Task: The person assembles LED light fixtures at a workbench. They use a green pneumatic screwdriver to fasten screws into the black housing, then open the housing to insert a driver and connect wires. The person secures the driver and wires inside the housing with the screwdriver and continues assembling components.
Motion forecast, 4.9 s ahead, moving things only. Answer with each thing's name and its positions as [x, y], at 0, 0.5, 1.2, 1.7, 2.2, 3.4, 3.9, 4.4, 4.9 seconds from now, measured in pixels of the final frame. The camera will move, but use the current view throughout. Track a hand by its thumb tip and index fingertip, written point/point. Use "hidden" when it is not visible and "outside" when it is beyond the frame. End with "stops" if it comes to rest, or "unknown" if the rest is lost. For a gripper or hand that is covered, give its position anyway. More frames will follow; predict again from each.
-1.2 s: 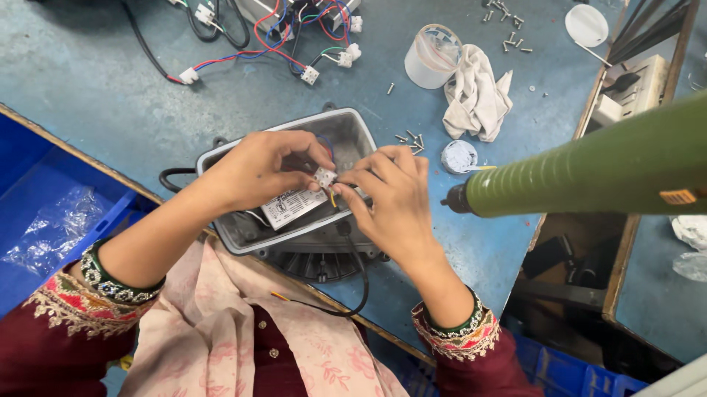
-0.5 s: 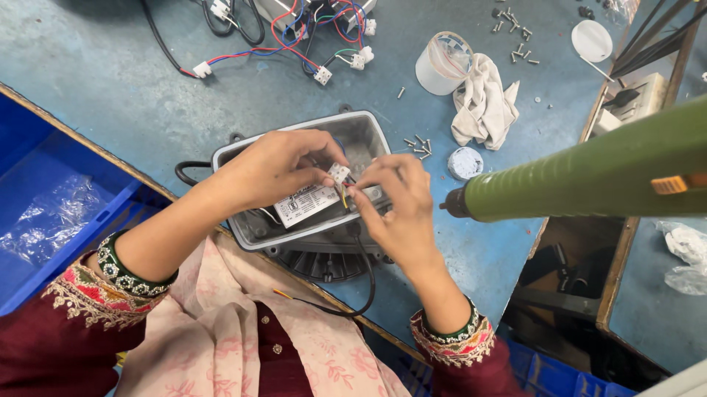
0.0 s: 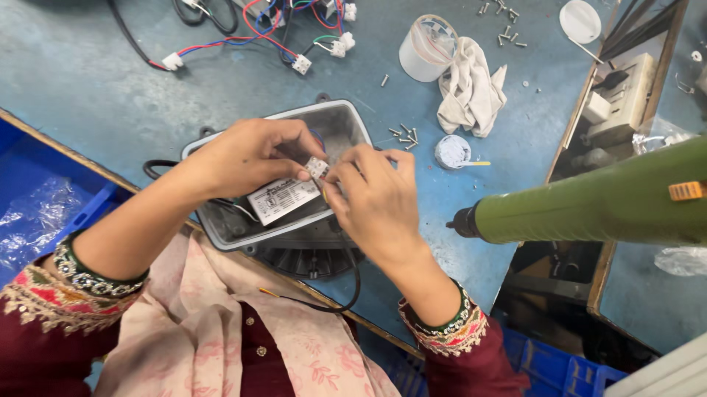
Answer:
green pneumatic screwdriver: [591, 204] [591, 204] [591, 204] [591, 204] [569, 214] [550, 194] [590, 166] [588, 187] [588, 187]
white terminal block connector: [316, 168] [317, 171] [321, 176] [318, 171] [325, 189] [334, 192] [326, 189] [312, 189] [306, 192]
left hand: [306, 176]/[319, 158] [304, 177]/[318, 161] [307, 185]/[320, 162] [308, 182]/[317, 160] [315, 199]/[312, 182] [323, 198]/[325, 186] [318, 200]/[320, 183] [304, 204]/[308, 182] [292, 204]/[301, 181]
right hand: [326, 183]/[334, 181] [330, 184]/[337, 182] [332, 191]/[340, 187] [354, 220]/[365, 207] [616, 284]/[548, 187] [563, 286]/[439, 160] [666, 263]/[596, 110] [347, 207]/[356, 194] [322, 204]/[330, 197]

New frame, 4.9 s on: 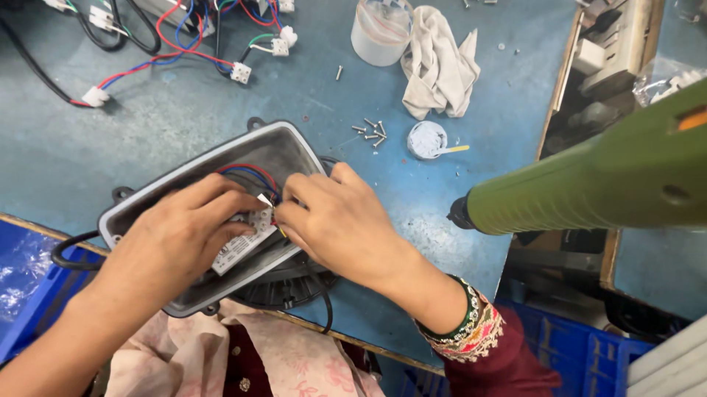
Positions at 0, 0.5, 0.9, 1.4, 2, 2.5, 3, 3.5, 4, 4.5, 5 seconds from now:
green pneumatic screwdriver: [591, 182] [591, 182] [591, 182] [591, 182] [591, 182] [591, 182] [591, 182] [591, 182] [659, 297] [558, 254] [465, 209]
white terminal block connector: [262, 219] [261, 221] [264, 219] [268, 213] [267, 209] [267, 208] [270, 207] [283, 203] [288, 204] stops
left hand: [248, 235]/[253, 208] [245, 233]/[252, 206] [253, 233]/[258, 208] [255, 224]/[260, 202] [265, 222]/[262, 197] [260, 219]/[265, 195] [264, 219]/[267, 195] [280, 216]/[278, 193] [282, 217]/[284, 190] [284, 220]/[282, 196] [284, 213]/[282, 199]
right hand: [281, 230]/[287, 222] [284, 226]/[291, 215] [290, 221]/[294, 218] [286, 223]/[292, 217] [284, 216]/[292, 213] [296, 213]/[297, 212] [297, 217]/[300, 214] outside/[446, 371] outside/[654, 189] [635, 395]/[541, 184] [489, 326]/[441, 116]

